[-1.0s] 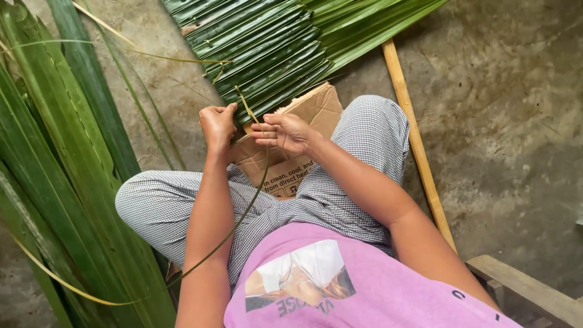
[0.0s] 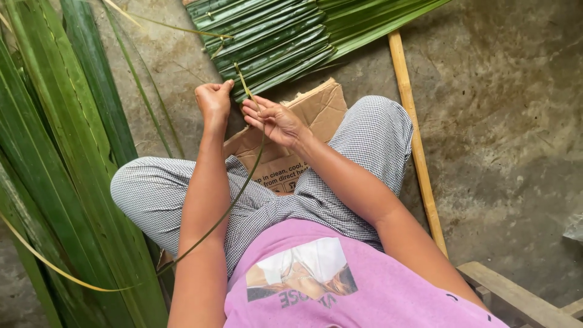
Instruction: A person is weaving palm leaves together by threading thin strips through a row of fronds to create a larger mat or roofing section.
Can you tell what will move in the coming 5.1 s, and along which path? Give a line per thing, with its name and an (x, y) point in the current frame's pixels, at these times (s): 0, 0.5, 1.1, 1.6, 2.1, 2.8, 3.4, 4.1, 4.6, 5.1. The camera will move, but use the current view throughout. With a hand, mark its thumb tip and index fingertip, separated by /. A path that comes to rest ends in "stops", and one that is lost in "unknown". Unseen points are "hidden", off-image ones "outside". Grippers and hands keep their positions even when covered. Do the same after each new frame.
dark green palm leaf: (115, 123) (115, 123) (115, 123) (117, 101) (116, 95) (115, 96) (125, 119) (115, 95) (69, 82) (76, 156)
long thin palm stitching strip: (204, 237) (185, 235) (165, 219) (164, 217) (164, 214) (164, 213) (158, 213) (162, 212) (149, 209) (179, 244)
left hand: (231, 84)/(228, 91) (162, 97)/(159, 98) (117, 116)/(111, 113) (124, 110)/(109, 109) (124, 112)/(107, 108) (118, 114)/(101, 111) (94, 110)/(88, 98) (124, 105)/(108, 103) (76, 68)/(36, 54) (84, 154)/(60, 155)
right hand: (258, 116)/(254, 97) (258, 117)/(249, 107) (250, 128)/(242, 128) (251, 125)/(245, 126) (250, 125)/(245, 122) (250, 125)/(245, 122) (251, 126)/(246, 128) (251, 126)/(245, 123) stops

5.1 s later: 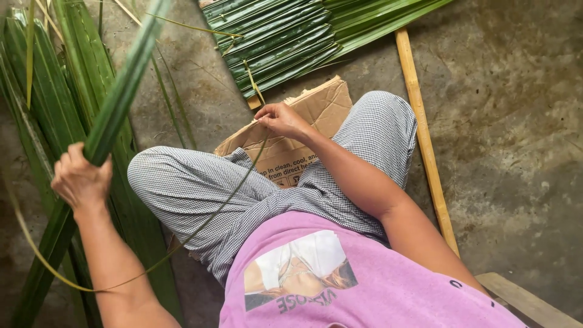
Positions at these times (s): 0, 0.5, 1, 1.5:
dark green palm leaf: (97, 150) (88, 193) (59, 179) (101, 164)
long thin palm stitching strip: (189, 237) (186, 234) (179, 230) (181, 235)
left hand: (104, 148)/(83, 149) (61, 215)/(56, 209) (13, 202)/(14, 190) (51, 175)/(51, 161)
right hand: (261, 120)/(256, 120) (263, 116)/(257, 112) (266, 110)/(264, 101) (282, 101)/(276, 89)

